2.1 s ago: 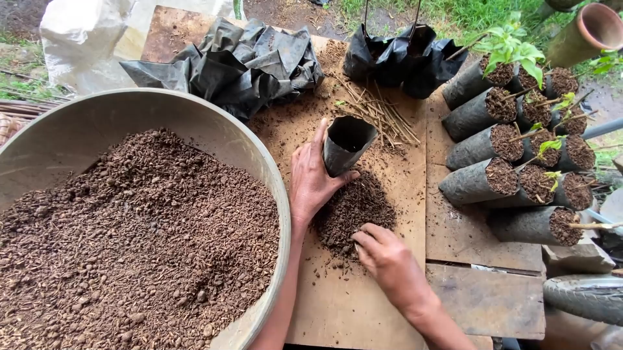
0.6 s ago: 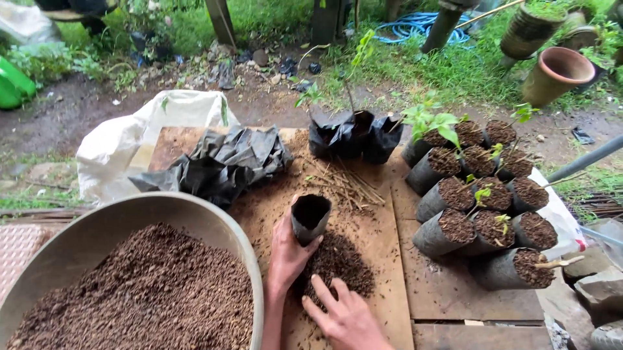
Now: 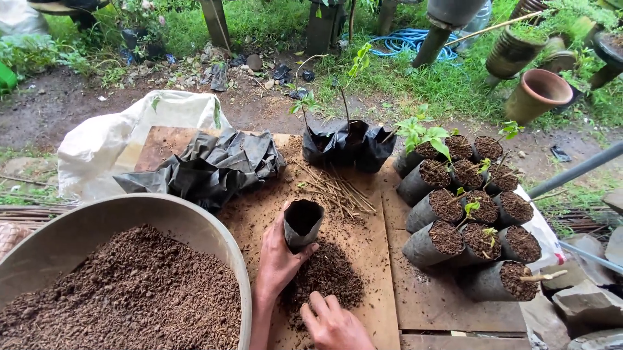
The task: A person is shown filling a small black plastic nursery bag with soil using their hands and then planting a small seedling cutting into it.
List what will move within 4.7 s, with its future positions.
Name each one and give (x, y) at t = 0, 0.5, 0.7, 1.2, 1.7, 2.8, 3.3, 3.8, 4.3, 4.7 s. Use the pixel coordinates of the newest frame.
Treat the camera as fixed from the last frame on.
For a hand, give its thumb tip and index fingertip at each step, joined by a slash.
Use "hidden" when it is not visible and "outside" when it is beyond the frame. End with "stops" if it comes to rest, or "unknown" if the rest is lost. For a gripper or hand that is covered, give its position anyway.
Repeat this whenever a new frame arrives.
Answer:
left hand: (318, 246)/(285, 205) (313, 247)/(284, 207) (313, 249)/(286, 207) (253, 244)/(272, 199) (239, 253)/(269, 213) (248, 247)/(279, 215) (246, 246)/(279, 214) (222, 249)/(255, 211) (251, 240)/(274, 211) (307, 244)/(282, 206)
right hand: (321, 313)/(309, 303) (319, 247)/(304, 234) (304, 217)/(293, 214) (316, 268)/(321, 247) (326, 282)/(308, 266) (285, 227)/(285, 224) (270, 238)/(292, 230) (292, 286)/(296, 268) (310, 304)/(305, 279) (331, 297)/(309, 282)

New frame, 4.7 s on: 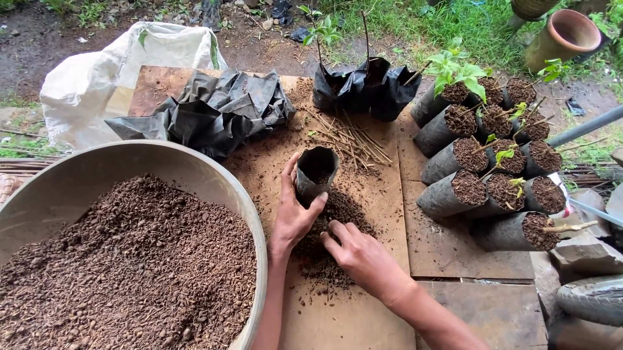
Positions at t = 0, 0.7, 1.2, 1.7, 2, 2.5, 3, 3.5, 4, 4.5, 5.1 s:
left hand: (326, 193)/(299, 153) (280, 183)/(288, 154) (283, 181)/(297, 155) (284, 181)/(298, 156) (283, 181)/(297, 155) (299, 187)/(298, 155) (285, 180)/(294, 154) (331, 193)/(296, 151) (328, 193)/(299, 151) (333, 199)/(302, 159) (326, 195)/(297, 152)
right hand: (348, 245)/(326, 231) (338, 223)/(325, 224) (320, 167)/(318, 160) (314, 156)/(315, 153) (309, 156)/(317, 154) (319, 160)/(330, 160) (355, 263)/(336, 226) (357, 242)/(334, 229) (342, 245)/(330, 229) (325, 170)/(311, 156) (346, 164)/(339, 153)

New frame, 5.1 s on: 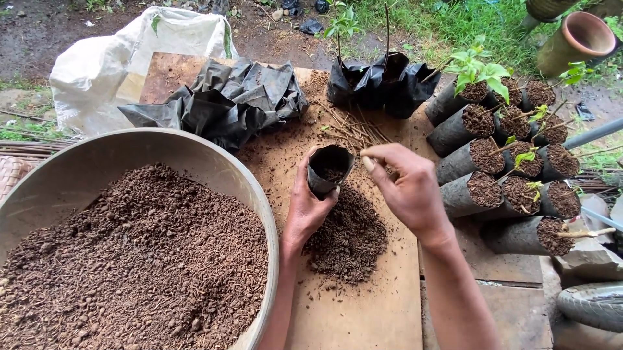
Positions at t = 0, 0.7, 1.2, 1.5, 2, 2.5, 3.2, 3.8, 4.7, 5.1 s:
left hand: (340, 192)/(312, 147) (343, 189)/(305, 141) (279, 174)/(291, 143) (278, 176)/(306, 150) (282, 179)/(316, 154) (291, 181)/(315, 154) (307, 187)/(316, 153) (304, 187)/(321, 152) (305, 189)/(323, 154) (297, 185)/(321, 150)
right hand: (367, 162)/(359, 150) (336, 247)/(331, 219) (347, 236)/(340, 223) (328, 217)/(326, 206) (354, 240)/(350, 214) (393, 249)/(345, 224) (375, 238)/(349, 219) (352, 176)/(345, 160) (346, 163)/(335, 161) (373, 162)/(352, 147)

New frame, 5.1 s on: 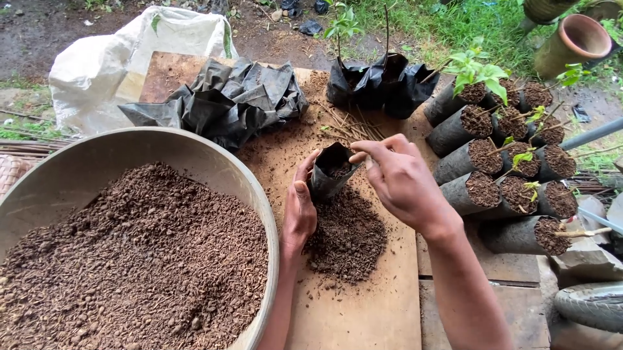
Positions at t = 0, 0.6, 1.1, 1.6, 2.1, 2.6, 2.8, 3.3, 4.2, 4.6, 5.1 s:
left hand: (294, 184)/(318, 149) (283, 186)/(309, 153) (283, 186)/(312, 153) (281, 182)/(316, 152) (283, 182)/(317, 150) (285, 182)/(318, 152) (269, 186)/(305, 153) (262, 182)/(305, 158) (289, 186)/(318, 150) stops
right hand: (369, 161)/(348, 146) (344, 263)/(331, 224) (363, 246)/(337, 231) (342, 163)/(334, 155) (340, 157)/(328, 143) (349, 170)/(325, 148) (382, 173)/(369, 163) (319, 254)/(313, 244) (385, 147)/(370, 160) (358, 96)/(349, 125) (395, 144)/(326, 137)

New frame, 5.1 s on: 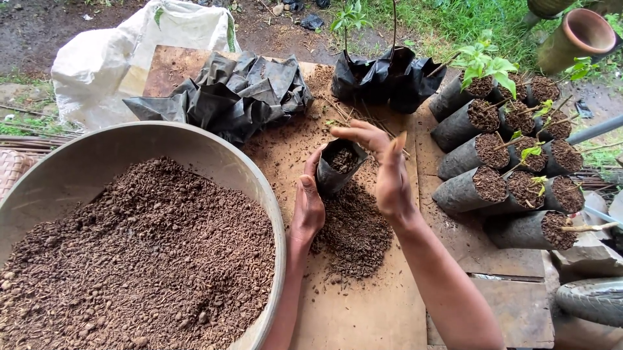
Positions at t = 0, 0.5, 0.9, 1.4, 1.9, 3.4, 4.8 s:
left hand: (299, 179)/(327, 144) (303, 180)/(329, 144) (305, 179)/(323, 146) (284, 182)/(311, 150) (305, 179)/(323, 146) (297, 178)/(327, 144) (285, 183)/(317, 151)
right hand: (409, 139)/(337, 132) (351, 190)/(334, 150) (368, 242)/(369, 208) (379, 254)/(351, 230) (373, 256)/(347, 232) (364, 174)/(328, 143) (319, 278)/(320, 253)

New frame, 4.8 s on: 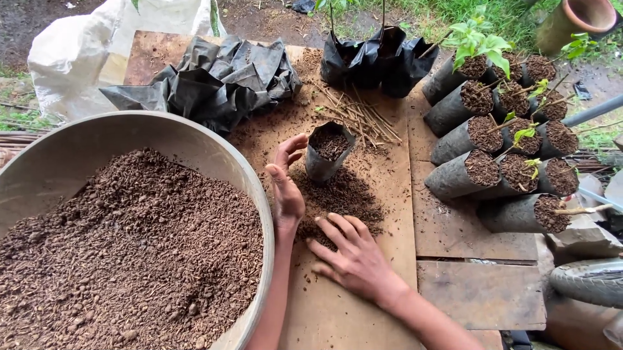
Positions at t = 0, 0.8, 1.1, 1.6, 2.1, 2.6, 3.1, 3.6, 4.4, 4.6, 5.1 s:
left hand: (270, 172)/(304, 138) (284, 170)/(309, 134) (288, 171)/(310, 134) (284, 167)/(312, 130) (283, 167)/(312, 130) (281, 169)/(314, 130) (294, 169)/(314, 131) (342, 177)/(312, 135) (337, 166)/(299, 128) (313, 162)/(295, 125) (287, 155)/(306, 128)
right hand: (310, 267)/(310, 242) (343, 247)/(335, 214) (363, 241)/(339, 217) (357, 192)/(342, 179) (337, 137)/(324, 118) (335, 158)/(311, 137) (354, 159)/(337, 132) (359, 154)/(340, 119) (335, 206)/(340, 178) (328, 212)/(327, 192) (329, 214)/(331, 203)

